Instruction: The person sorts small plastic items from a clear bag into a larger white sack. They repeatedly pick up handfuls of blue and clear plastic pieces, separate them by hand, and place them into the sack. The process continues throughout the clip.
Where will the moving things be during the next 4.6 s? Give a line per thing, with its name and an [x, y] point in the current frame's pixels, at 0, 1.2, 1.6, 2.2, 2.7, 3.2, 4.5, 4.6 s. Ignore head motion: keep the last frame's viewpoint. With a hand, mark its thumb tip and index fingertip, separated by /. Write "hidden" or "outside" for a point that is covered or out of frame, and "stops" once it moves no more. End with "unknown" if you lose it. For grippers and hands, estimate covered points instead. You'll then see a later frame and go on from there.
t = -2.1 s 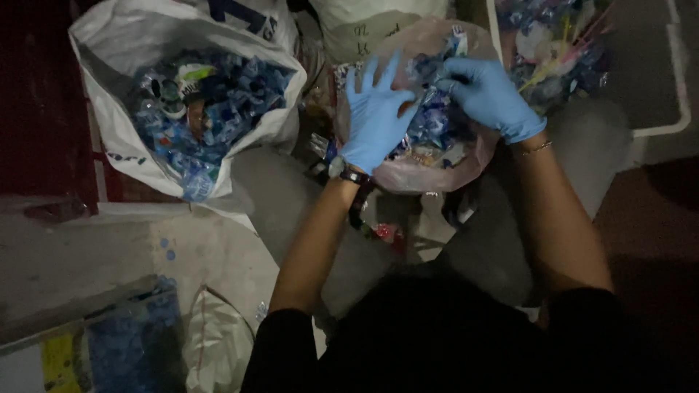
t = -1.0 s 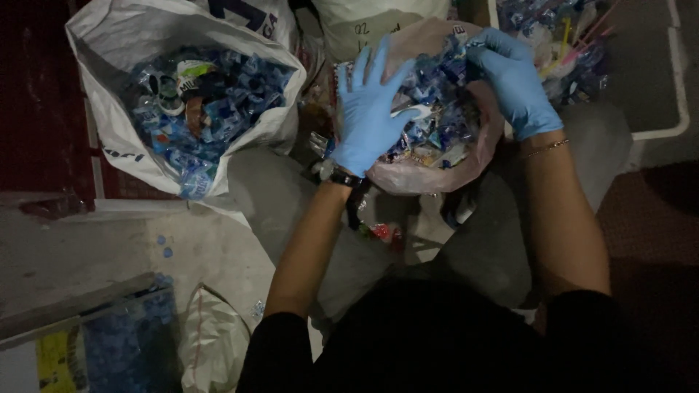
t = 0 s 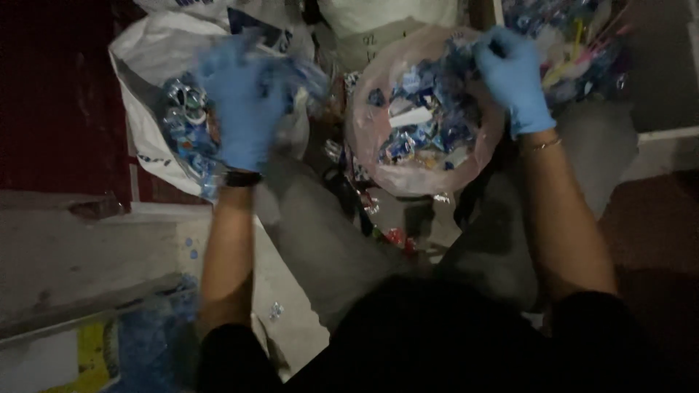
white wrapper strip: [411, 118] [411, 118] [411, 118] [411, 118] [411, 118] [411, 113] [395, 112] [394, 112]
blue and clear plastic wrapper: [463, 57] [454, 62] [432, 70] [397, 84] hidden hidden hidden hidden
left hand: [281, 75]/[278, 68] [430, 85]/[421, 43] [428, 83]/[423, 44] [389, 75]/[381, 69] [228, 127]/[228, 143] [348, 109]/[351, 80] [395, 129]/[394, 106] [396, 127]/[394, 107]
right hand: [482, 45]/[480, 47] [479, 48]/[469, 42] [437, 81]/[429, 61] [455, 72]/[440, 69] [419, 130]/[417, 115] [442, 105]/[433, 94] [425, 103]/[419, 97] [426, 103]/[418, 98]

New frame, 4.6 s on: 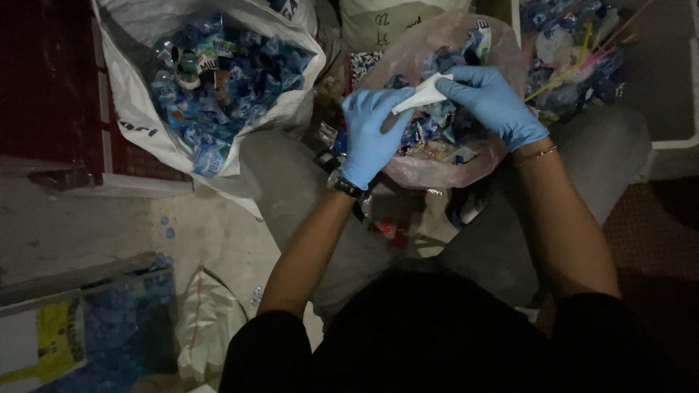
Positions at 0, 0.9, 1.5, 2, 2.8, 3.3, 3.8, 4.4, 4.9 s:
white wrapper strip: [422, 95] [393, 77] [308, 83] [250, 88] stops
red and white plastic scrap: hidden hidden hidden hidden [453, 66] [495, 34] [487, 39] [469, 50] hidden
left hand: [411, 111]/[413, 90] [371, 81]/[374, 77] [230, 82]/[212, 54] [368, 110]/[374, 87] [355, 104]/[360, 79] [396, 96]/[403, 73] [434, 64]/[435, 39] [466, 75]/[451, 70] [273, 32]/[266, 27]
right hand: [443, 88]/[435, 82] [464, 61]/[451, 72] [434, 112]/[436, 101] [425, 139]/[425, 125] [464, 79]/[466, 61] [490, 50]/[487, 35] [484, 55]/[480, 37] [464, 64]/[461, 46] [480, 60]/[483, 52]

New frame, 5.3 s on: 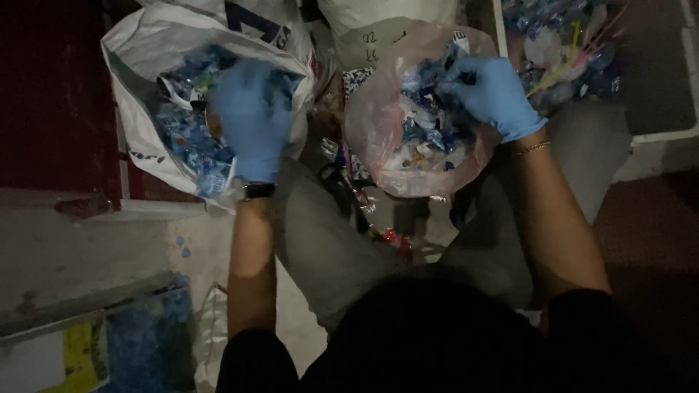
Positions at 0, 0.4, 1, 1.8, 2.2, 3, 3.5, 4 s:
green and white bottle label: [458, 46] [458, 46] [457, 32] [451, 41] [455, 56] [461, 64] [453, 75] [453, 79]
left hand: [278, 93]/[268, 66] [337, 110]/[339, 93] [341, 112]/[343, 96] [418, 68]/[422, 61] [411, 72]/[412, 64] [382, 65]/[380, 66] [394, 45]/[397, 42] [419, 105]/[429, 95]
right hand: [452, 86]/[452, 76] [481, 57]/[481, 40] [466, 42]/[468, 46] [464, 51]/[461, 47] [477, 47]/[481, 47] [497, 41]/[498, 44] [463, 55]/[487, 18] [478, 49]/[479, 57]

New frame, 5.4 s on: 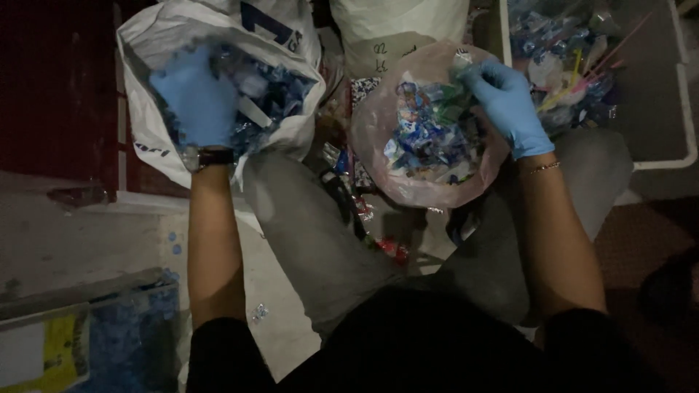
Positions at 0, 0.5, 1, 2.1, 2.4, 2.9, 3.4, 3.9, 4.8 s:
pink translucent plastic bag: [429, 127] [429, 127] [424, 127] [429, 124] [429, 118] [427, 111] [422, 105] stops
round printed plastic cup lid: [247, 85] [231, 114] stops
left hand: [217, 62]/[216, 49] [353, 96]/[361, 75] [357, 106]/[365, 91] [355, 113]/[359, 95] [358, 109]/[365, 95] [360, 110]/[365, 89] [362, 103]/[361, 97] stops
right hand: [470, 76]/[465, 83] [428, 147]/[421, 99] [438, 107]/[447, 93] [466, 164]/[451, 144] [459, 138]/[455, 126] [437, 120]/[446, 115] [449, 100]/[458, 102] [428, 121]/[435, 122] [394, 164]/[387, 147]

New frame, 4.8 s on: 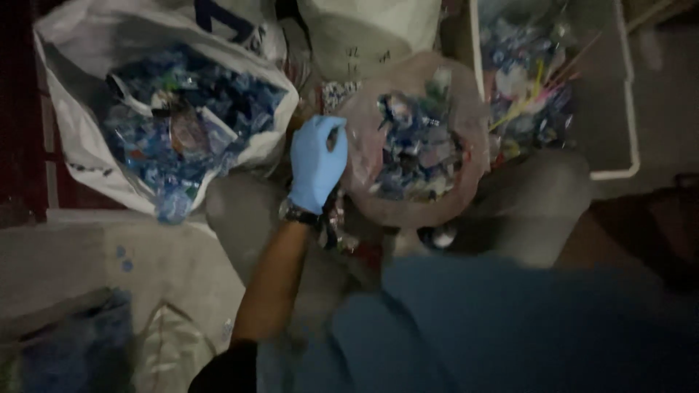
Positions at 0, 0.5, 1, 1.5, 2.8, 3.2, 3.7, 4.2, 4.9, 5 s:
pink translucent plastic bag: [415, 142] [419, 144] [422, 118] [419, 153] [458, 154] stops
shiny blue and white wrapper: hidden hidden hidden hidden [451, 89] [444, 83] [241, 48] hidden hidden hidden
left hand: [345, 129]/[345, 125] [340, 128]/[340, 126] [344, 133]/[344, 128] [336, 133]/[335, 116] [430, 110]/[432, 91] [434, 72]/[440, 63] [214, 36]/[216, 27] [343, 107]/[359, 76] [418, 145]/[416, 143] [422, 143]/[418, 141]
right hand: [395, 213]/[385, 191] [422, 103]/[415, 65] [413, 209]/[410, 161] [427, 130]/[435, 117] [465, 89]/[458, 89] [462, 83]/[459, 80] [460, 93]/[459, 86] [464, 95]/[465, 82] [450, 106]/[452, 99] [448, 104]/[451, 96]

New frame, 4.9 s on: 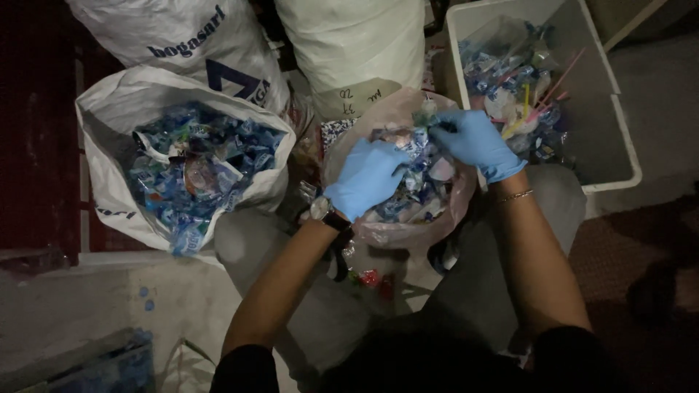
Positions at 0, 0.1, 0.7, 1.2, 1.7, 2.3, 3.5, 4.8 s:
left hand: [403, 169]/[402, 168] [406, 168]/[403, 166] [407, 187]/[414, 183] [192, 217]/[180, 249] [290, 283]/[297, 300] [376, 211]/[379, 205] [364, 197]/[368, 192] [360, 193]/[365, 186]
right hand: [431, 132]/[434, 126] [428, 130]/[432, 123] [443, 119]/[445, 115] [445, 118]/[445, 113] [447, 120]/[444, 116] [445, 121]/[444, 118] [448, 135]/[446, 126] [440, 134]/[438, 127]

